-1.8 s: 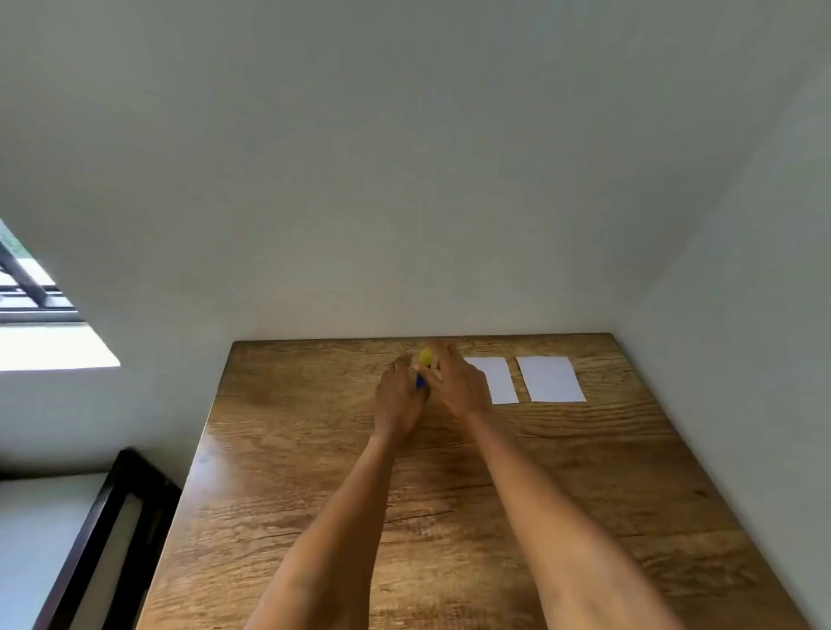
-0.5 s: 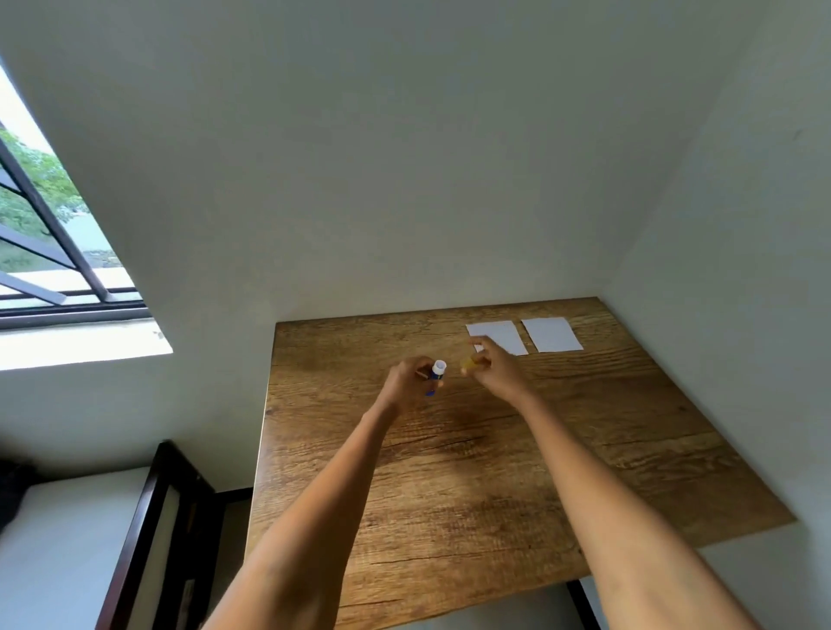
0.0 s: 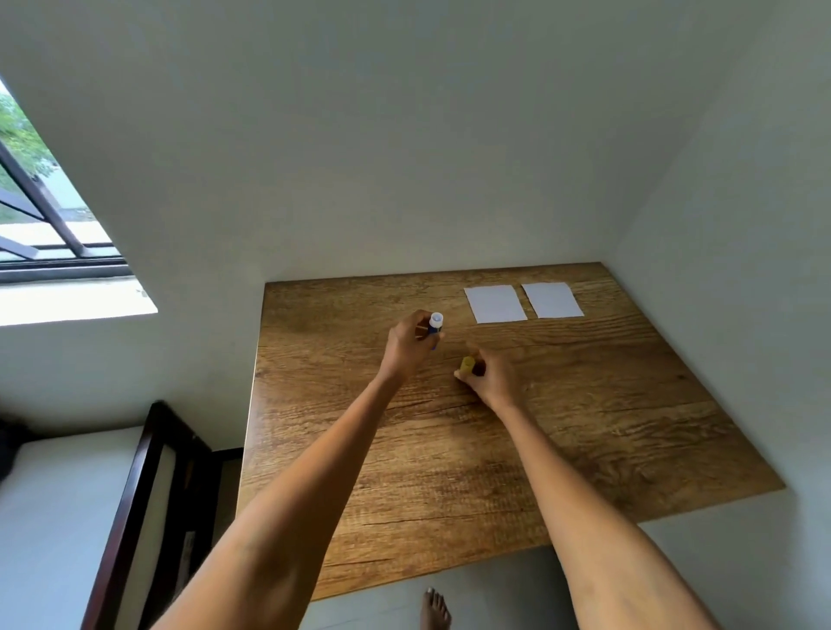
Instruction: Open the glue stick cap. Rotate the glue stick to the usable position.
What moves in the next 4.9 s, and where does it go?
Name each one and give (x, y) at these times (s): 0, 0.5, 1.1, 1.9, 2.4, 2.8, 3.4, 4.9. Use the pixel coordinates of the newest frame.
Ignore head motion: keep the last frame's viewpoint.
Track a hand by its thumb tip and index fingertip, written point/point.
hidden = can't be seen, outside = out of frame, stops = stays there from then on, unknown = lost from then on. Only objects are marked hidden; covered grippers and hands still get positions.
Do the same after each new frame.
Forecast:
blue glue stick: (432, 329) (432, 268) (435, 252) (445, 247) (454, 267) (439, 254) (436, 254) (429, 252)
left hand: (439, 334)/(434, 323) (438, 262)/(433, 266) (439, 246)/(439, 241) (445, 248)/(446, 233) (454, 268)/(458, 254) (442, 249)/(443, 241) (436, 250)/(441, 238) (434, 250)/(435, 240)
right hand: (455, 369)/(467, 348) (442, 279)/(426, 270) (442, 254)/(415, 252) (454, 251)/(428, 244) (448, 263)/(432, 267) (449, 268)/(432, 261) (445, 263)/(425, 259) (440, 268)/(421, 273)

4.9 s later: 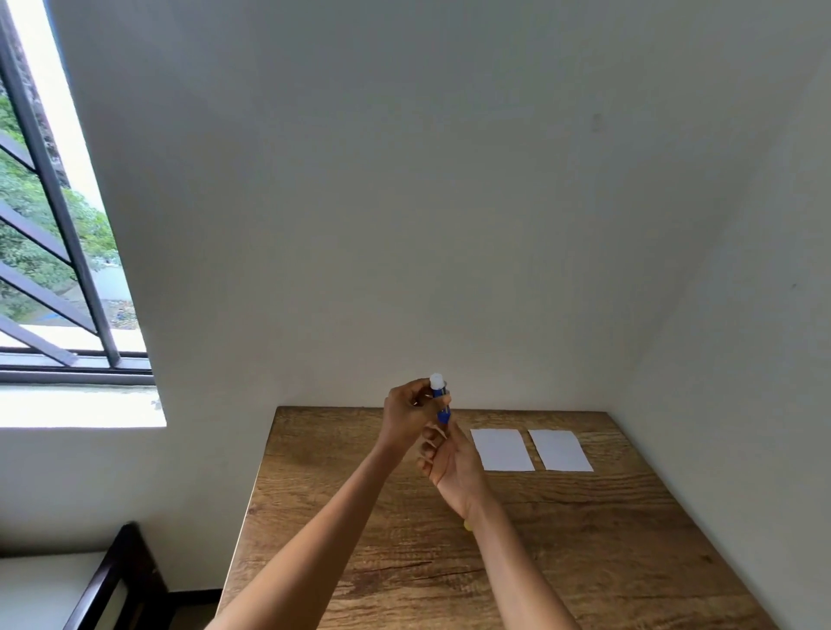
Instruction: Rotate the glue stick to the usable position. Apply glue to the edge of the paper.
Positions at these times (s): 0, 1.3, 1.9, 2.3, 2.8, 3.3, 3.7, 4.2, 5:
blue glue stick: (440, 399) (447, 401) (439, 408) (397, 437) (391, 441) stops
white paper square: (503, 449) (503, 449) (503, 449) (503, 449) (503, 449) (503, 449) (501, 446) (459, 452) (391, 512)
left hand: (445, 398)/(447, 390) (452, 399)/(450, 394) (444, 412)/(444, 403) (401, 443)/(400, 427) (393, 450)/(386, 427) (475, 459)/(477, 442) (491, 449)/(466, 441) (429, 452)/(433, 454) (359, 519)/(356, 495)
right hand: (450, 416)/(431, 419) (456, 413)/(441, 424) (445, 415)/(435, 417) (394, 442)/(393, 435) (396, 449)/(390, 436) (505, 456)/(520, 442) (504, 465)/(524, 450) (506, 471)/(508, 460) (421, 508)/(438, 481)

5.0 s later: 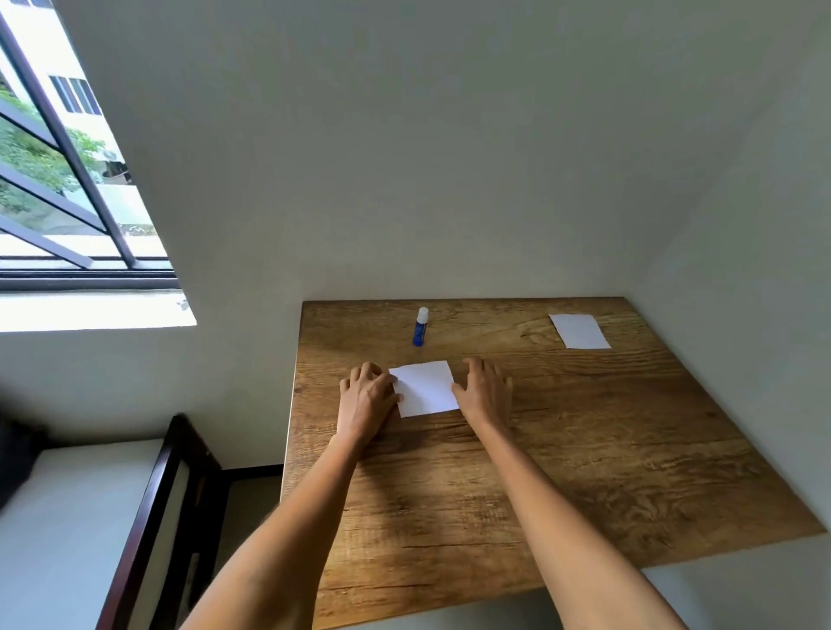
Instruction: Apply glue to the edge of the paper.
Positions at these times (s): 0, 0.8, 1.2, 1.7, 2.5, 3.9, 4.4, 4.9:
blue glue stick: (421, 327) (424, 327) (434, 346) (404, 343) (428, 341) (461, 335) (451, 338) (463, 360)
left hand: (397, 393)/(392, 374) (404, 399)/(394, 374) (404, 399)/(394, 373) (404, 399)/(395, 374) (405, 400)/(395, 374) (419, 379)/(416, 359) (435, 383)/(440, 366) (433, 377)/(440, 367)
right hand: (454, 381)/(468, 358) (415, 330)/(423, 329) (422, 347)/(433, 345) (394, 346)/(402, 345) (418, 344)/(428, 342) (454, 333)/(462, 335) (442, 340)/(450, 339) (451, 361)/(460, 360)

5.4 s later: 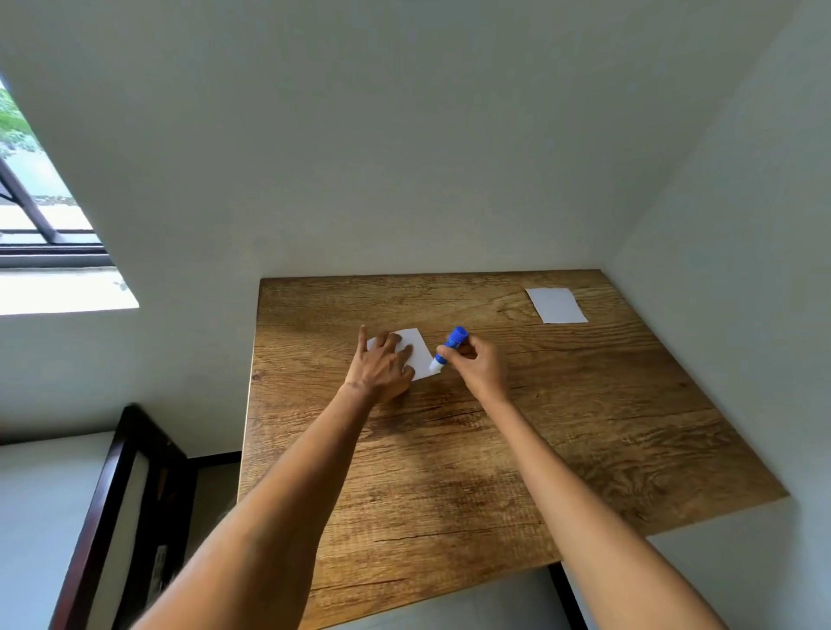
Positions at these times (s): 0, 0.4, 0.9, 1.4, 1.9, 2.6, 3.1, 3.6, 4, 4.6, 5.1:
blue glue stick: (449, 348) (457, 325) (433, 314) (430, 304) (408, 299) (423, 331) (439, 312) (428, 307) (425, 304) (420, 295) (413, 302)
white paper square: (405, 356) (403, 355) (385, 352) (388, 345) (386, 345) (386, 345) (389, 348) (386, 346) (390, 347) (368, 337) (367, 346)
left hand: (410, 364)/(409, 341) (416, 382)/(425, 360) (420, 353)/(410, 332) (412, 361)/(404, 330) (401, 353)/(397, 329) (394, 360)/(396, 331) (401, 347)/(410, 327) (393, 356)/(402, 334) (389, 344)/(363, 293) (340, 320)/(324, 318) (374, 347)/(378, 329)
right hand: (437, 348)/(445, 349) (447, 319)/(453, 324) (426, 311)/(434, 312) (422, 305)/(429, 304) (402, 303)/(410, 300) (411, 336)/(422, 334) (430, 309)/(440, 310) (420, 304)/(428, 305) (418, 303)/(424, 304) (413, 294)/(419, 294) (405, 302)/(412, 300)

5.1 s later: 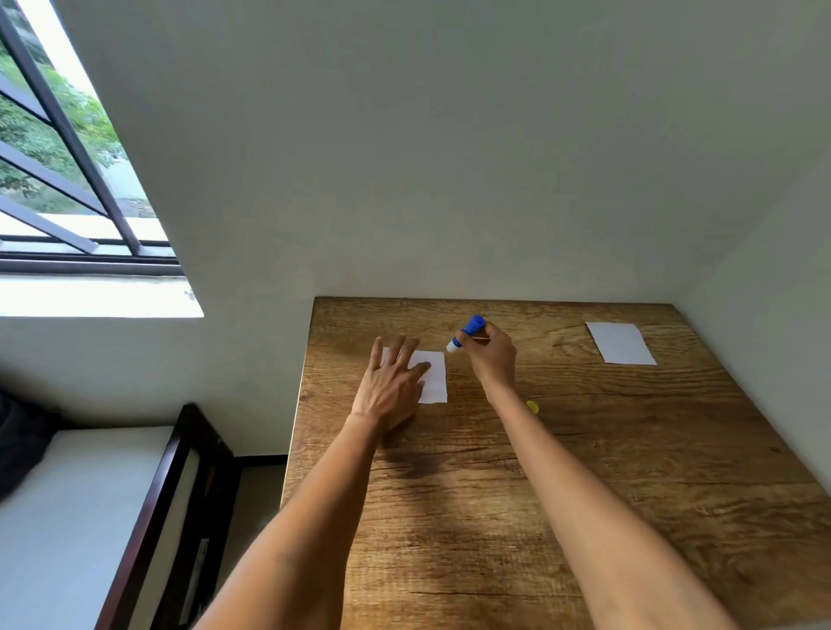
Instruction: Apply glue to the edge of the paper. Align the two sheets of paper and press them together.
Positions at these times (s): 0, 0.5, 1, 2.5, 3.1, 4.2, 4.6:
blue glue stick: (466, 334) (448, 336) (449, 353) (508, 313) stops
white paper square: (621, 343) (621, 343) (621, 343) (621, 343) (621, 343) (606, 344) (521, 359)
left hand: (422, 377)/(427, 358) (423, 376)/(426, 360) (425, 382)/(421, 358) (493, 311)/(504, 305) (508, 304)/(509, 308) (582, 338)/(577, 329) (496, 355)/(490, 347)
right hand: (457, 332)/(464, 330) (438, 337)/(447, 335) (438, 356)/(449, 351) (501, 322)/(501, 310) (548, 317)/(554, 314) (636, 348)/(632, 354) (556, 362)/(553, 374)

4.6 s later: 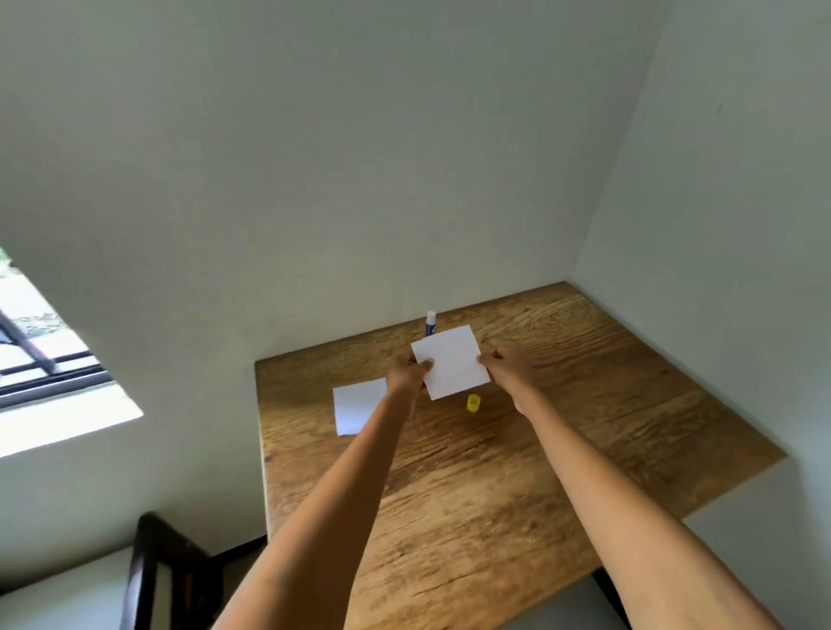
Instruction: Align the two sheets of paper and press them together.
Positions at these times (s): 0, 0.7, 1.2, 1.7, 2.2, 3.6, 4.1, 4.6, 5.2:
white paper square: (451, 361) (360, 373) (363, 370) (378, 394) (369, 401) (367, 405) stops
left hand: (429, 363)/(423, 359) (363, 343)/(363, 329) (332, 364)/(333, 370) (325, 408)/(329, 404) (333, 425)/(331, 393) (341, 426)/(333, 390) (343, 437)/(332, 385) stops
right hand: (479, 354)/(480, 365) (378, 355)/(373, 356) (390, 366)/(398, 359) (400, 394)/(402, 396) (391, 396)/(394, 398) (388, 396)/(390, 400) (389, 403)/(397, 399) (339, 458)/(343, 439) (344, 430)/(349, 418)

